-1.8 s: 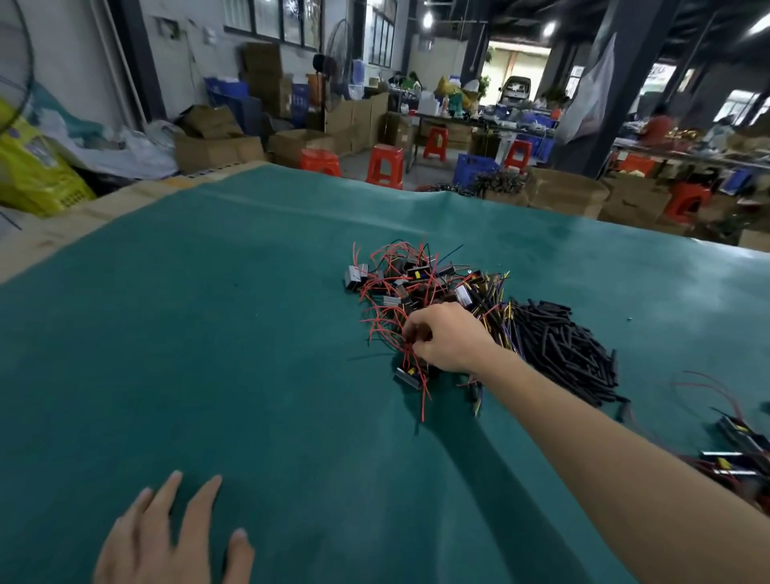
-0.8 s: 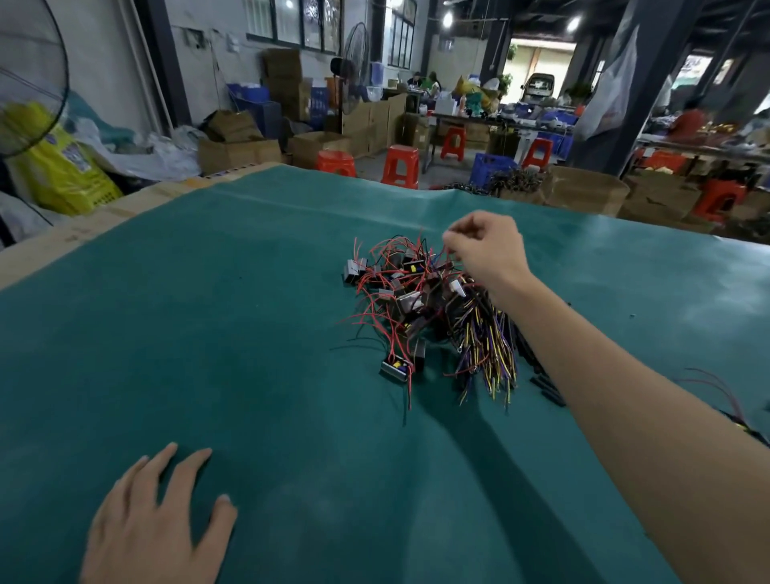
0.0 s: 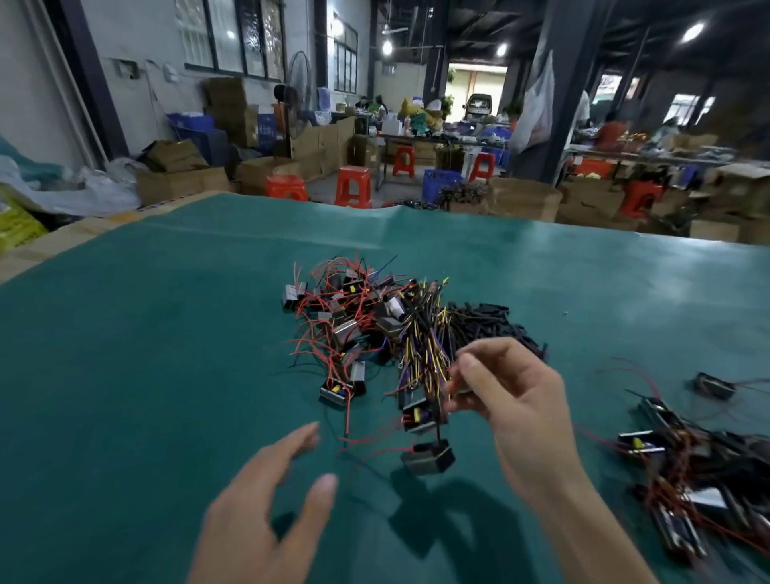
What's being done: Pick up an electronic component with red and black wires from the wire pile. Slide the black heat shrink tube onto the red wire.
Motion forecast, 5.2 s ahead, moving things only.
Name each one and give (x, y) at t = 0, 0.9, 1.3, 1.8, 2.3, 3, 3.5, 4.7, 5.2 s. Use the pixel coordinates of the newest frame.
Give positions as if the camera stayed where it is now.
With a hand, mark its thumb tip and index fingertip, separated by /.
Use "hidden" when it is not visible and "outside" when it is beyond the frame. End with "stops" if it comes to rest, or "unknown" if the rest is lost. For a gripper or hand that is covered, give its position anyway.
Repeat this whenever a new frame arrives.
electronic component with red and black wires: (426, 443) (498, 463) (487, 477) (507, 461) (522, 453) (557, 465) (505, 498) (485, 513) (488, 514)
left hand: (330, 485)/(327, 424) (491, 418)/(499, 419) (477, 425)/(481, 426) (478, 447)/(484, 448) (437, 418)/(460, 427) (468, 439)/(478, 425) (515, 455)/(495, 443) (470, 432)/(489, 435) (472, 434)/(490, 433)
right hand: (465, 363)/(462, 364) (500, 413)/(514, 413) (482, 438)/(492, 441) (526, 406)/(533, 412) (553, 410)/(559, 410) (564, 410)/(568, 398) (491, 426)/(489, 405) (509, 426)/(502, 420) (485, 400)/(479, 393)

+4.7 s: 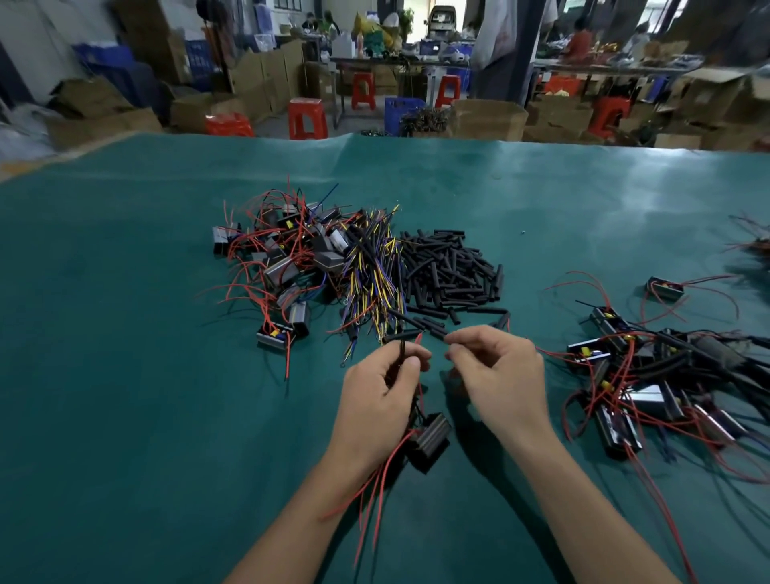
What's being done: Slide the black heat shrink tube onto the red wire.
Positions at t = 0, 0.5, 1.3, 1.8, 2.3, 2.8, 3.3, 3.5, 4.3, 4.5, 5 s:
black heat shrink tube: hidden hidden hidden (420, 310) (466, 304) (465, 322) (459, 325) (459, 329) (451, 336) (446, 340) (459, 330)
black heat shrink tube: hidden hidden hidden hidden (482, 325) (475, 339) (477, 343) (479, 343) (469, 351) (468, 354) (480, 346)
left hand: (412, 359)/(431, 359) (413, 360)/(433, 357) (408, 360)/(426, 361) (409, 361)/(426, 364) (418, 348)/(433, 358) (431, 357)/(441, 364) (434, 360)/(441, 368) (433, 361)/(438, 379) (421, 364)/(423, 391) (420, 364)/(431, 383) (423, 369)/(430, 373)
right hand: (454, 347)/(446, 342) (434, 325)/(428, 319) (426, 311)/(415, 313) (404, 324)/(407, 327) (457, 330)/(455, 321) (455, 337)/(455, 330) (452, 341)/(451, 334) (453, 343)/(452, 336) (436, 353)/(441, 347) (431, 354)/(433, 350) (439, 344)/(442, 346)

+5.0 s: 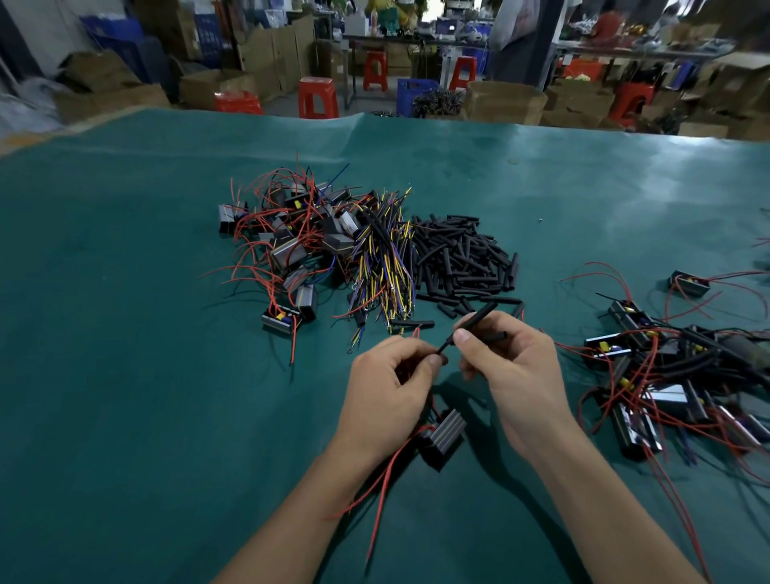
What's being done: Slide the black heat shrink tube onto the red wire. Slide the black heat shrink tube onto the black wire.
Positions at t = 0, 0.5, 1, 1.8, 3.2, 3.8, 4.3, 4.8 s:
electronic component with red and black wires: (443, 432) (442, 437) (445, 439) (444, 440) (463, 416) (456, 414) (464, 413) (468, 415)
black heat shrink tube: (475, 319) (462, 328) (461, 327) (471, 331) (486, 325) (462, 348) (469, 337) (467, 347)
left hand: (435, 359)/(443, 363) (440, 367)/(443, 361) (448, 371)/(439, 352) (451, 372)/(442, 368) (440, 374)/(451, 366) (439, 380)/(448, 362) (465, 345)/(468, 339) (470, 354)/(478, 356)
right hand: (452, 333)/(456, 335) (445, 347)/(447, 348) (443, 344)/(453, 354) (448, 346)/(452, 355) (464, 339)/(467, 348) (444, 372)/(456, 382) (478, 344)/(474, 339) (480, 332)/(479, 337)

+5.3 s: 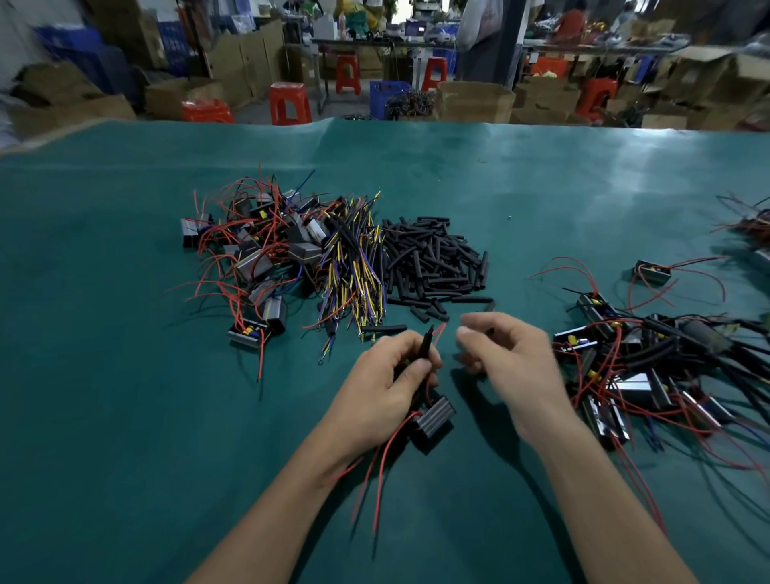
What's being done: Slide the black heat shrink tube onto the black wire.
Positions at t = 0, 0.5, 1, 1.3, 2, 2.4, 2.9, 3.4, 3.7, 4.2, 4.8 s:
black heat shrink tube: (425, 346) (426, 340) (418, 333) (417, 333) (416, 332) (415, 334) (418, 335) stops
black heat shrink tube: hidden (498, 334) (484, 315) (492, 312) (482, 316) (481, 319) (474, 315) (479, 314) (484, 314) (480, 313) (455, 328)
left hand: (423, 362)/(435, 367) (429, 355)/(431, 345) (418, 349)/(425, 343) (418, 348)/(424, 340) (417, 350)/(421, 339) (417, 350)/(422, 339) (418, 350)/(422, 345) (418, 350)/(421, 344) (420, 350)/(422, 341) (417, 349)/(422, 342) (424, 353)/(424, 348)
right hand: (462, 329)/(460, 322) (460, 327)/(458, 329) (473, 316)/(473, 310) (487, 309)/(484, 305) (473, 314)/(475, 312) (473, 314)/(473, 317) (467, 315)/(468, 311) (471, 313)/(472, 310) (476, 310)/(478, 311) (471, 311)/(474, 312) (443, 332)/(443, 330)

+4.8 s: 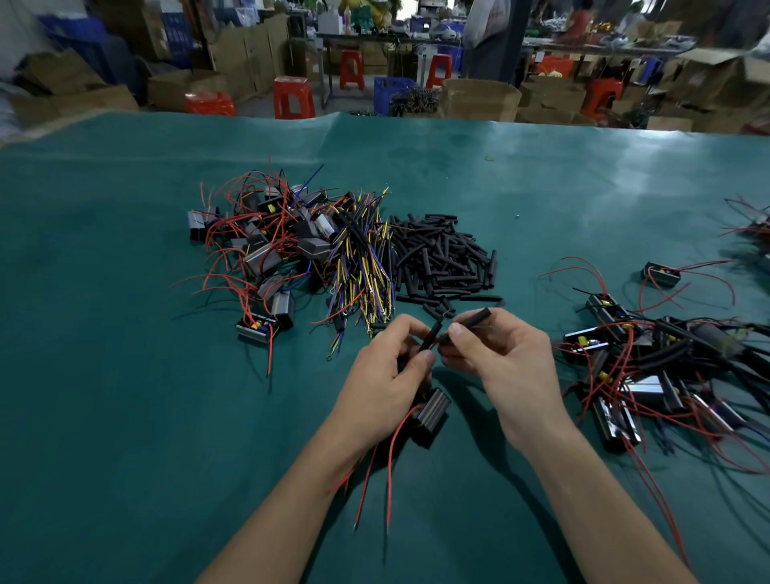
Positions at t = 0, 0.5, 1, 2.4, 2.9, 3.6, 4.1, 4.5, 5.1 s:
black heat shrink tube: (430, 337) (420, 338) (420, 336) (404, 349) (406, 353) (411, 351) (418, 352) (425, 354) (423, 359)
black heat shrink tube: (466, 325) (445, 339) (441, 338) (436, 342) (427, 350) (436, 350) (431, 350) (441, 351) (436, 358)
left hand: (434, 350)/(435, 345) (420, 351)/(417, 349) (422, 355)/(419, 352) (413, 375)/(416, 368) (424, 373)/(407, 373) (428, 366)/(408, 373) (429, 357)/(434, 360) (432, 360)/(434, 372) (433, 362)/(435, 374)
right hand: (454, 330)/(454, 328) (423, 348)/(421, 343) (462, 324)/(461, 325) (436, 340)/(444, 321) (426, 351)/(433, 329) (450, 339)/(450, 334) (444, 340)/(448, 345) (459, 334)/(463, 340) (443, 346)/(443, 342)

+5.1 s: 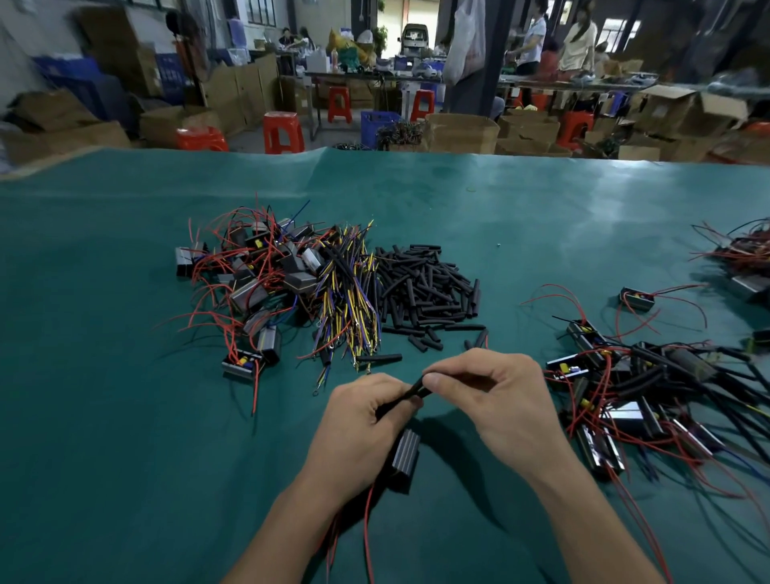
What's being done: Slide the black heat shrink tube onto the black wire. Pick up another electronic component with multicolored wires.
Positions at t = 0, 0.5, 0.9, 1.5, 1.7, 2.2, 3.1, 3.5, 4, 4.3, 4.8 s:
electronic component with red and black wires: (404, 454) (398, 454) (389, 458) (381, 425) (379, 429) (376, 429) (394, 428) (415, 423) stops
black heat shrink tube: (408, 393) (409, 386) (404, 381) (373, 368) (379, 363) (379, 361) (392, 363) (410, 361) (414, 360) (407, 360) (407, 356)
black heat shrink tube: (421, 391) (423, 394) (421, 391) (384, 360) (385, 357) (386, 357) (400, 357) (416, 355) (420, 351) (413, 353) (419, 353)
black cable with yellow and purple wires: hidden hidden hidden hidden hidden (382, 224) (482, 375) (479, 396) (461, 406) stops
left hand: (419, 395)/(421, 407) (420, 398)/(419, 391) (412, 389)/(404, 394) (387, 375)/(379, 382) (387, 373)/(379, 380) (385, 376)/(378, 386) (399, 374)/(397, 378) (418, 372)/(417, 373) (416, 375)/(418, 362) stops
right hand: (428, 380)/(427, 376) (430, 374)/(429, 366) (421, 373)/(417, 368) (376, 336)/(374, 341) (344, 266)/(356, 266) (383, 239)/(382, 234) (473, 331)/(456, 313) (464, 348)/(452, 346) (437, 352)/(434, 350) (438, 355)/(433, 356) (443, 354)/(445, 349)

